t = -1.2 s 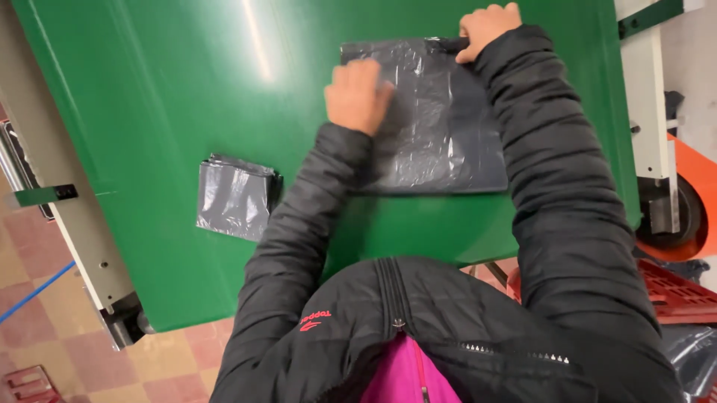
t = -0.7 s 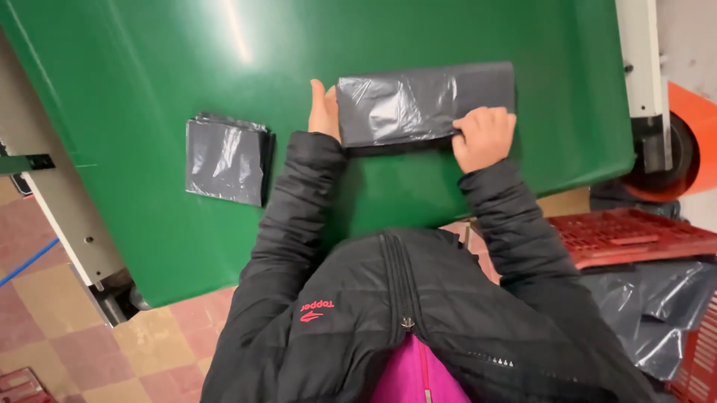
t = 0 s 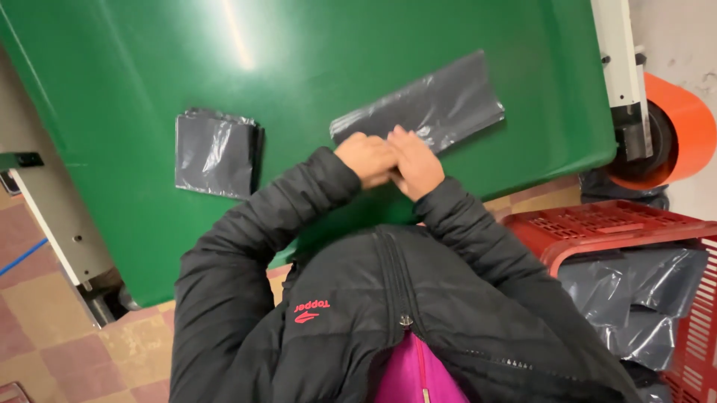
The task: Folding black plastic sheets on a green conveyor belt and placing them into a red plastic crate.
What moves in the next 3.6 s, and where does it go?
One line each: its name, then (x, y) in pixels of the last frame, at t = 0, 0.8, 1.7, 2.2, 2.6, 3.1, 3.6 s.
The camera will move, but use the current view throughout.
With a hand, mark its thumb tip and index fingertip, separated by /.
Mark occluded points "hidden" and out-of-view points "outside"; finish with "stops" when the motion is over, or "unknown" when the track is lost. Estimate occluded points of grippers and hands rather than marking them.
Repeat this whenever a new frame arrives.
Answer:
black plastic sheet: (423, 110) (452, 112) (221, 160) (223, 210) (403, 320) (421, 333) (392, 367)
stack of folded black plastic sheets: (217, 153) (217, 153) (266, 143) (235, 182) (392, 274) (407, 297) (379, 328)
left hand: (387, 171)/(387, 165) (429, 96)/(412, 88) (201, 143)/(174, 137) (215, 198)/(206, 186) (374, 337)/(392, 329) (409, 353)/(448, 343) (381, 347)/(404, 343)
right hand: (398, 169)/(391, 146) (470, 124)/(463, 127) (233, 156)/(245, 125) (225, 210)/(236, 162) (431, 317)/(453, 310) (429, 329)/(439, 316) (405, 381)/(414, 372)

